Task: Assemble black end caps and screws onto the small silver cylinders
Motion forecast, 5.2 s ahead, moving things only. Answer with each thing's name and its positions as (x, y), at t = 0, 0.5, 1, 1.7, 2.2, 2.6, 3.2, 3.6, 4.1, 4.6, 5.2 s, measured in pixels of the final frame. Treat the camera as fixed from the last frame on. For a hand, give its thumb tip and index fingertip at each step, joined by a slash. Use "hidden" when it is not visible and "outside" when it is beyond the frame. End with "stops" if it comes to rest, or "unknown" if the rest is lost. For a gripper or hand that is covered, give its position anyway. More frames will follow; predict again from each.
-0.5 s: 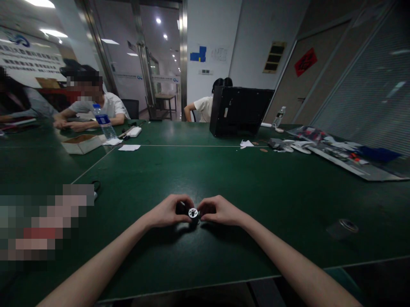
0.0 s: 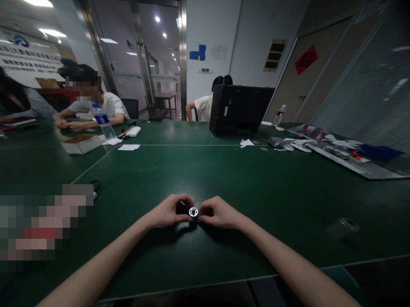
small silver cylinder: (193, 213) (194, 214) (196, 214) (196, 212) (194, 211) (194, 211) (197, 203) (198, 200) (197, 201) (196, 206) (196, 208)
left hand: (194, 221)/(195, 209) (194, 223)/(195, 211) (196, 223)/(197, 213) (195, 222)/(195, 213) (192, 219)/(197, 213) (191, 216)/(197, 215) (190, 200)/(189, 211) (190, 203)/(193, 204) (190, 209)/(194, 203) (193, 208)/(195, 206) (196, 217)/(199, 207)
right hand: (200, 221)/(198, 220) (201, 217)/(198, 215) (205, 212)/(198, 210) (199, 221)/(195, 210) (196, 220)/(196, 209) (199, 218)/(194, 207) (200, 203)/(197, 197) (204, 198)/(200, 195) (202, 210)/(200, 197) (200, 214)/(196, 201) (196, 216)/(194, 196)

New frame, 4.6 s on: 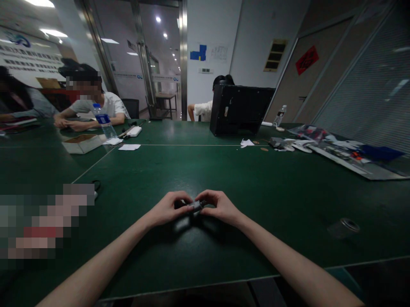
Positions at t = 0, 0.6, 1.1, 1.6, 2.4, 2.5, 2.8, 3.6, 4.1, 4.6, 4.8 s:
tiny black end cap: hidden hidden hidden hidden hidden hidden hidden (195, 206) (202, 205) (205, 210) hidden
left hand: (193, 208)/(195, 206) (196, 217)/(199, 207) (193, 211)/(194, 199) (193, 206)/(192, 199) (193, 206)/(190, 203) (194, 206)/(190, 202) (195, 207)/(191, 201) (198, 218)/(196, 209) (195, 217)/(196, 207) stops

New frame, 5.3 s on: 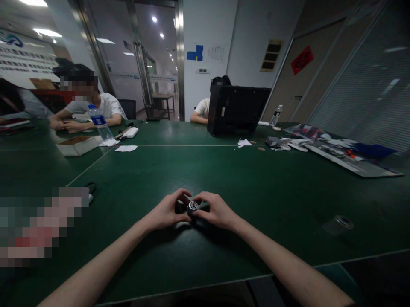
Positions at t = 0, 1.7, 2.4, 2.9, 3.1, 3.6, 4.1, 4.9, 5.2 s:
small silver cylinder: (193, 207) hidden (311, 205) stops
tiny black end cap: hidden (203, 212) (202, 210) (192, 210) (191, 209) (191, 208) (192, 205) (190, 208) (190, 208)
left hand: (192, 220)/(192, 199) (193, 219)/(193, 205) (190, 216)/(192, 210) (191, 215)/(192, 212) (191, 212)/(191, 212) (190, 210)/(191, 210) (190, 206)/(192, 208) (190, 210)/(193, 211) (189, 212)/(192, 214)

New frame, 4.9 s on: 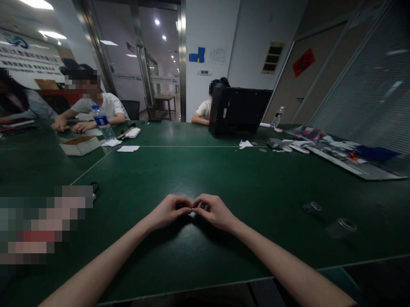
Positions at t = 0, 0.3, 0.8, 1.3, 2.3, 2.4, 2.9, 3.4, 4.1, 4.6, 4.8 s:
tiny black end cap: (192, 208) (192, 208) (192, 209) (192, 210) (193, 209) (195, 208) (291, 196) (320, 204) (317, 203) stops
right hand: (194, 211)/(193, 209) (195, 212)/(191, 212) (194, 212)/(189, 213) (196, 214)/(193, 212) (196, 211)/(194, 211) (197, 211)/(195, 211) (295, 197)/(294, 194) (325, 204)/(324, 201) (323, 204)/(320, 202) (322, 206)/(318, 204) (320, 207)/(317, 203)

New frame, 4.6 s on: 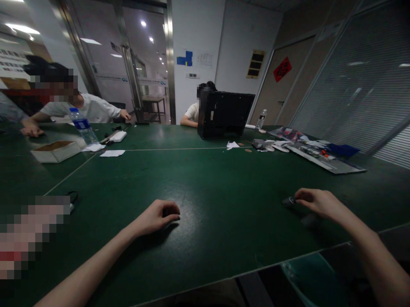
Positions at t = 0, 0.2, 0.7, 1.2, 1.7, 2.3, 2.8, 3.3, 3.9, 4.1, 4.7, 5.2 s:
larger silver cylinder: (309, 220) (309, 220) (311, 219) (224, 210) (179, 211) (177, 215) (178, 210) (177, 208) (178, 205) (178, 208) stops
left hand: (180, 217)/(180, 217) (180, 217)/(179, 217) (180, 217)/(180, 217) (180, 218)/(179, 218) (178, 223)/(182, 215) (179, 226)/(182, 213) (179, 221)/(179, 217) (177, 217)/(177, 207) (178, 214)/(179, 212) (179, 220)/(179, 214) (178, 220)/(180, 215) (178, 223)/(179, 214)
right hand: (299, 201)/(295, 199) (297, 201)/(294, 198) (309, 215)/(308, 214) (232, 217)/(226, 206) (183, 223)/(169, 204) (183, 227)/(174, 206) (179, 223)/(178, 208) (181, 216)/(183, 202) (180, 206)/(182, 199) (179, 203)/(183, 201) (179, 213)/(179, 202) (179, 221)/(178, 208)

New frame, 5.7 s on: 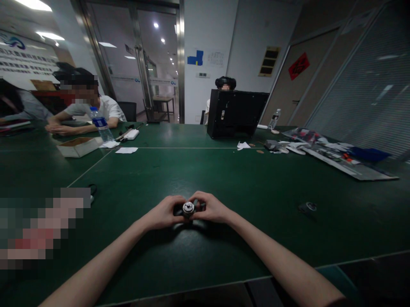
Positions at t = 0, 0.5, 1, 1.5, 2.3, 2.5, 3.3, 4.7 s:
right hand: (191, 222)/(188, 206) (189, 214)/(190, 205) (188, 213)/(192, 207) (190, 219)/(190, 206) (192, 218)/(191, 206) (193, 218)/(190, 207) (192, 217)/(189, 205) (189, 215)/(188, 205)

